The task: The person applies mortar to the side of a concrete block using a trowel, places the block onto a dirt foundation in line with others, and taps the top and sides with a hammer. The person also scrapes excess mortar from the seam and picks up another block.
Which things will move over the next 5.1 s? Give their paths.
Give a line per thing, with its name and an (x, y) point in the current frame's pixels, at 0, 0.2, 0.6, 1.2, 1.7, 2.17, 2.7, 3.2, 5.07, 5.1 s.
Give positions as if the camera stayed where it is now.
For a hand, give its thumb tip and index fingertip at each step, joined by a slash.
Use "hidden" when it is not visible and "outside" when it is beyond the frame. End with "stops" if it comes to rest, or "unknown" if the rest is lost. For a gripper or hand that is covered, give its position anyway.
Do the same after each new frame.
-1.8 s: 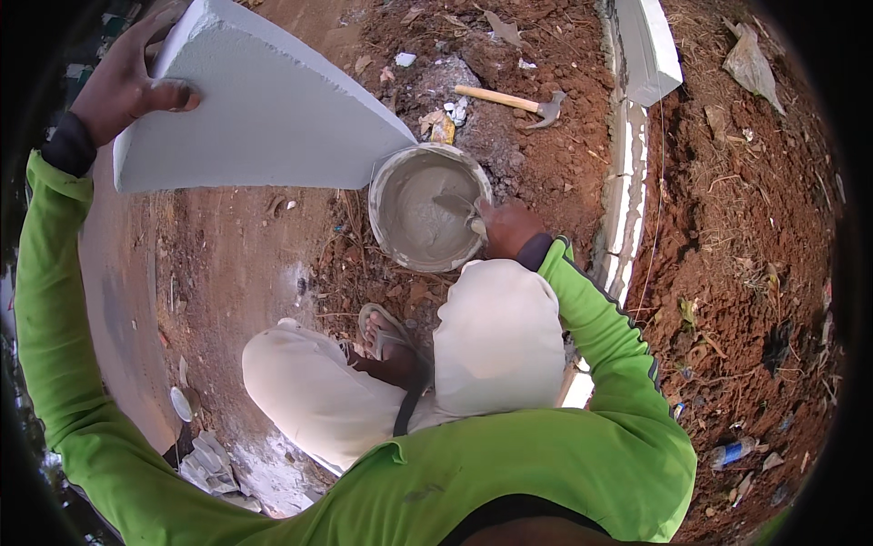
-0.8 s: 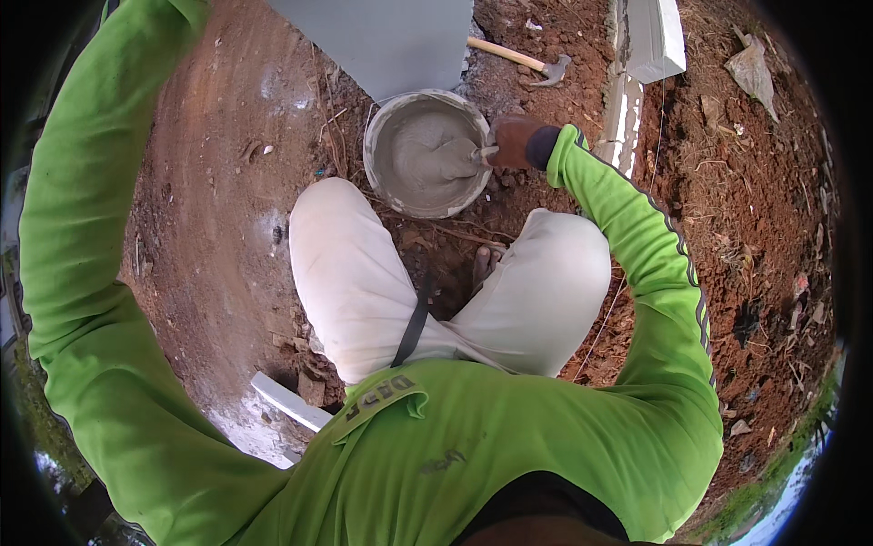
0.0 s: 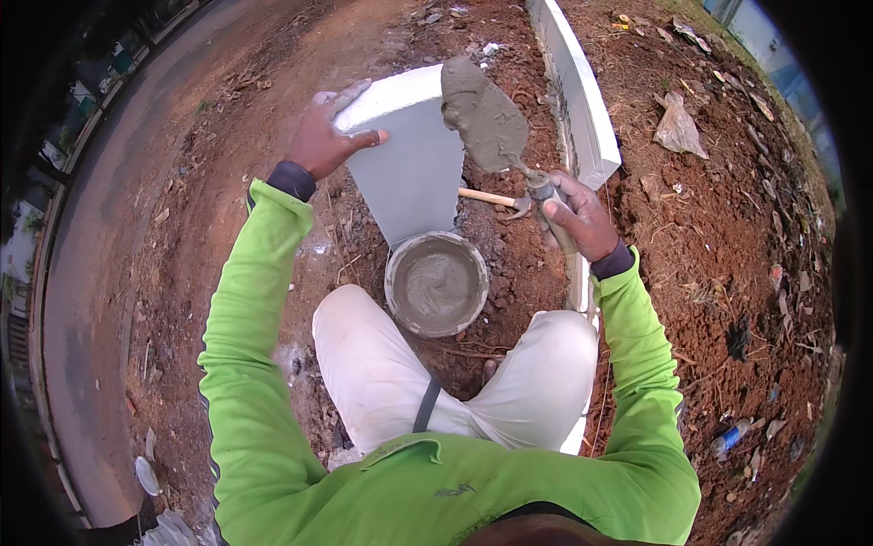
white concrete block: (402, 157) (411, 159) (410, 156) (409, 159) (403, 158) (410, 156) (414, 152) (408, 186) (405, 154) (407, 152)
mortar trowel: (505, 147) (480, 107) (438, 116) (475, 97) (486, 155) (501, 142) (474, 92) (481, 274) (508, 138) (510, 123)
left hand: (382, 142)/(361, 85) (385, 148)/(344, 99) (383, 148)/(348, 107) (386, 152)/(345, 109) (386, 154)/(341, 113) (388, 151)/(344, 110) (393, 152)/(350, 108) (391, 159)/(358, 113) (388, 160)/(342, 116) (388, 159)/(341, 115)
right hand: (544, 205)/(532, 198) (510, 167)/(515, 135) (481, 169)/(470, 127) (508, 154)/(508, 113) (529, 211)/(524, 165) (536, 210)/(532, 162) (495, 115)/(495, 124) (513, 278)/(516, 269) (537, 198)/(542, 157) (532, 193)/(537, 152)

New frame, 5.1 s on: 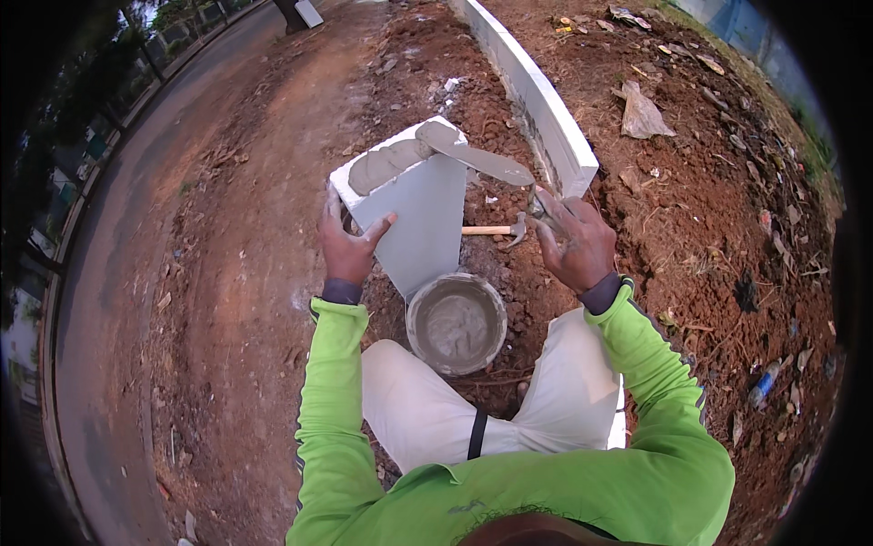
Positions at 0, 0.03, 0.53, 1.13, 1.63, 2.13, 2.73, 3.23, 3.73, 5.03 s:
white concrete block: (409, 205) (411, 203) (410, 204) (411, 206) (408, 194) (413, 201) (376, 233) (322, 172) (668, 284) (613, 265)
mortar trowel: (502, 172) (501, 158) (471, 148) (429, 200) (456, 240) (473, 347) stops
left hand: (396, 214)/(342, 179) (395, 213)/(341, 178) (394, 211)/(342, 176) (394, 212)/(341, 177) (390, 214)/(338, 178) (390, 224)/(349, 190) (395, 292)/(365, 273) (322, 228)/(314, 208) (590, 66)/(620, 70) (249, 473)/(250, 466)
right hand: (539, 221)/(537, 183) (534, 217)/(532, 179) (513, 207)/(506, 166) (475, 247)/(461, 207) (504, 291)/(493, 252) (489, 264)/(491, 239) (440, 267)/(420, 223) (442, 217)/(438, 158) (741, 226)/(752, 176) (615, 253)/(634, 246)

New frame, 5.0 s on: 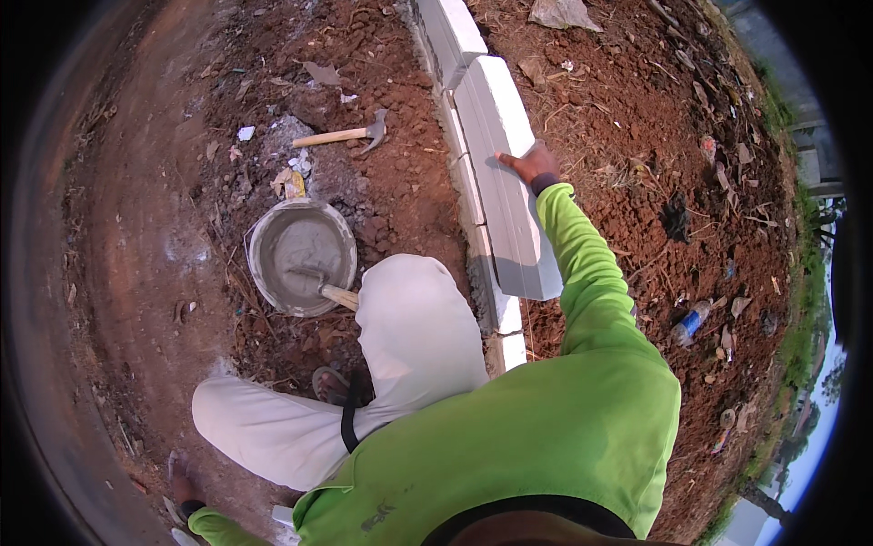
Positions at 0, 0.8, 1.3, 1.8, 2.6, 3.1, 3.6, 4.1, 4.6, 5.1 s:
white concrete block: (502, 171) (495, 166) (508, 189) (506, 191) (490, 154) (487, 152) (485, 153) (494, 167) (493, 170) (481, 155)
left hand: (174, 457)/(173, 447) (191, 467)/(188, 460) (187, 443)/(186, 434) (185, 426)/(182, 418) (178, 399)/(171, 387) (189, 426)/(183, 417) (189, 383)/(184, 373) (196, 351)/(194, 336) (201, 310)/(201, 300) (209, 323)/(205, 309)
right hand: (503, 156)/(532, 148) (485, 149)/(522, 146) (489, 148)/(505, 128) (488, 148)/(521, 141) (484, 146)/(521, 143) (486, 145)/(520, 144) (481, 143)/(519, 138) (498, 141)/(507, 123) (499, 142)/(505, 125) (486, 128)/(494, 108)

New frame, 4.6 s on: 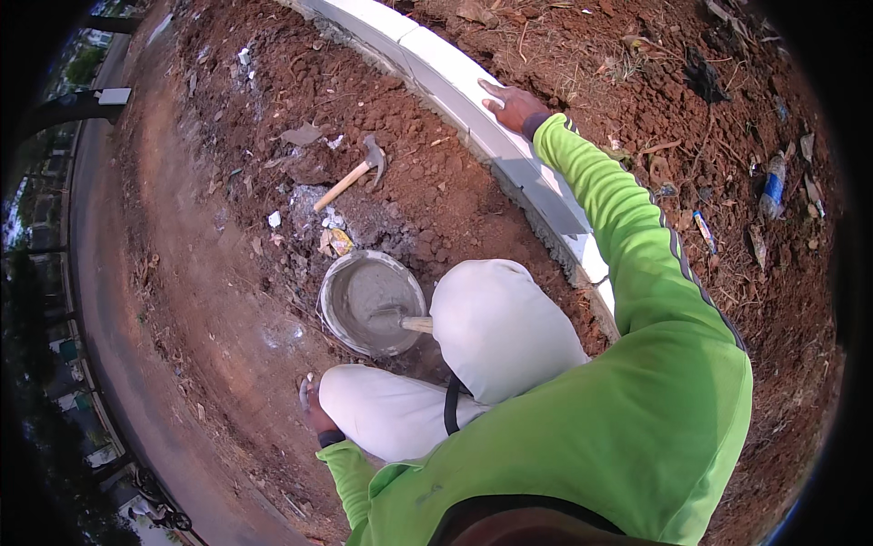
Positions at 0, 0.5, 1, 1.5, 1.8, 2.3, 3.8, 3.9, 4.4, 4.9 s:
white concrete block: (502, 130) (480, 124) (513, 142) (513, 142) (521, 148) (546, 160) (539, 150) (526, 147) (502, 116) (494, 116)
claw hammer with wooden handle: (352, 177) (352, 177) (328, 204) (450, 166) (626, 210) (624, 208) (624, 227) (612, 221) (509, 45) (464, 51)
left hand: (310, 381)/(308, 372) (321, 389)/(314, 378) (328, 468)/(313, 462) (289, 319)/(279, 305) (508, 146)/(487, 137) (549, 129)/(515, 133) (543, 132)/(500, 133) (540, 129)/(497, 132) (544, 133)/(494, 130) (534, 131)/(487, 130)
right hand: (492, 100)/(488, 79) (470, 95)/(464, 72) (344, 195)/(349, 193) (431, 153)/(434, 117) (627, 226)/(627, 212) (634, 242)/(634, 234) (621, 257)/(630, 255) (621, 255)/(629, 253) (523, 76)/(528, 72) (483, 67)/(495, 64)

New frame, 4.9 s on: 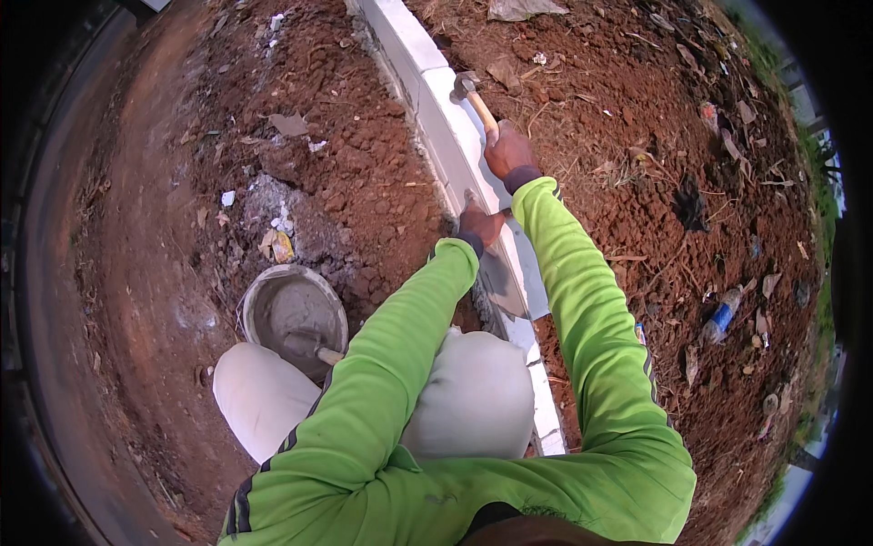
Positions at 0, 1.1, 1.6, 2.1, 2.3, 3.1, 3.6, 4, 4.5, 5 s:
white concrete block: (477, 180) (481, 183) (490, 179) (483, 182) (484, 180) (482, 182) (503, 212) (495, 220) (495, 217) (489, 204)
claw hammer with wooden handle: (480, 109) (490, 124) (497, 116) (488, 115) (489, 114) (494, 122) (544, 182) (552, 297) (554, 315) (547, 348)
left hand: (510, 208)/(465, 191) (517, 209)/(469, 192) (518, 214)/(470, 191) (516, 211)/(469, 190) (517, 210)/(468, 193) (513, 210)/(467, 193) (522, 210)/(482, 199) (524, 213)/(482, 201) (517, 209)/(485, 208) (511, 208)/(479, 197)
right hand: (490, 132)/(502, 132) (496, 144)/(509, 144) (498, 136)/(510, 136) (496, 140)/(509, 141) (494, 140)/(508, 140) (496, 149)/(509, 149) (542, 208)/(549, 208) (549, 330)/(558, 328) (542, 342)/(554, 340) (533, 379)/(538, 377)

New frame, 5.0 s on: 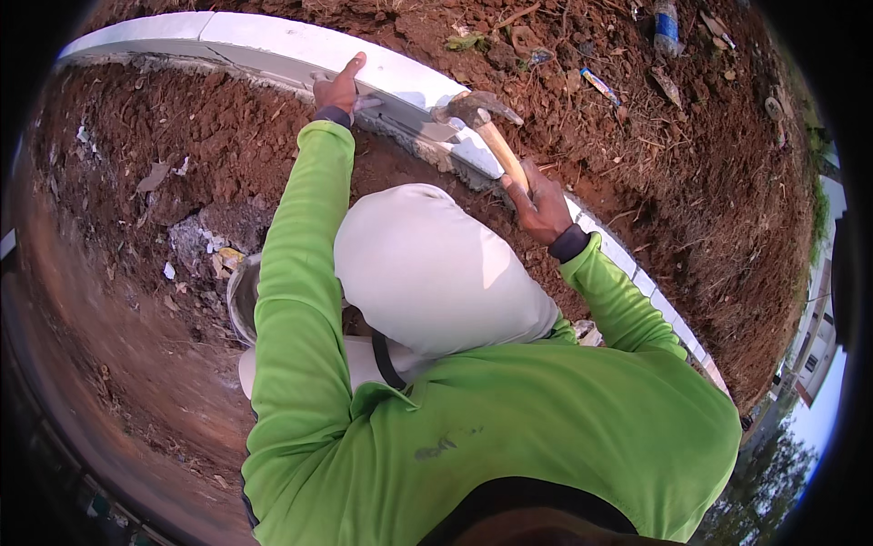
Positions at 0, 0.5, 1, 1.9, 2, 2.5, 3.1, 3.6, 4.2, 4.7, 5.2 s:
white concrete block: (348, 71) (344, 72) (353, 70) (346, 71) (338, 60) (335, 58) (338, 55) (347, 51) (349, 66) (328, 66) (321, 66)
claw hammer with wooden handle: (499, 147) (487, 189) (490, 181) (490, 178) (498, 183) (500, 170) (501, 184) (320, 3) (464, 89) outside (374, 41)
left hand: (364, 57)/(336, 73) (364, 56)/(347, 69) (364, 53)/(351, 67) (370, 55)/(326, 75) (365, 53)/(315, 73) (371, 55)/(325, 79) (373, 54)/(321, 77) (387, 51)/(337, 58) (367, 56)/(325, 75) (366, 62)/(327, 75) (363, 63)/(328, 72)
right hand: (508, 186)/(514, 180) (478, 184)/(476, 186) (469, 177)/(471, 181) (478, 170)/(485, 176) (488, 179)/(495, 187) (494, 167)/(502, 175) (531, 227)/(524, 211) (348, 28)/(358, 16) (480, 130)/(485, 113) (325, 8)/outside (387, 82)/(393, 67)

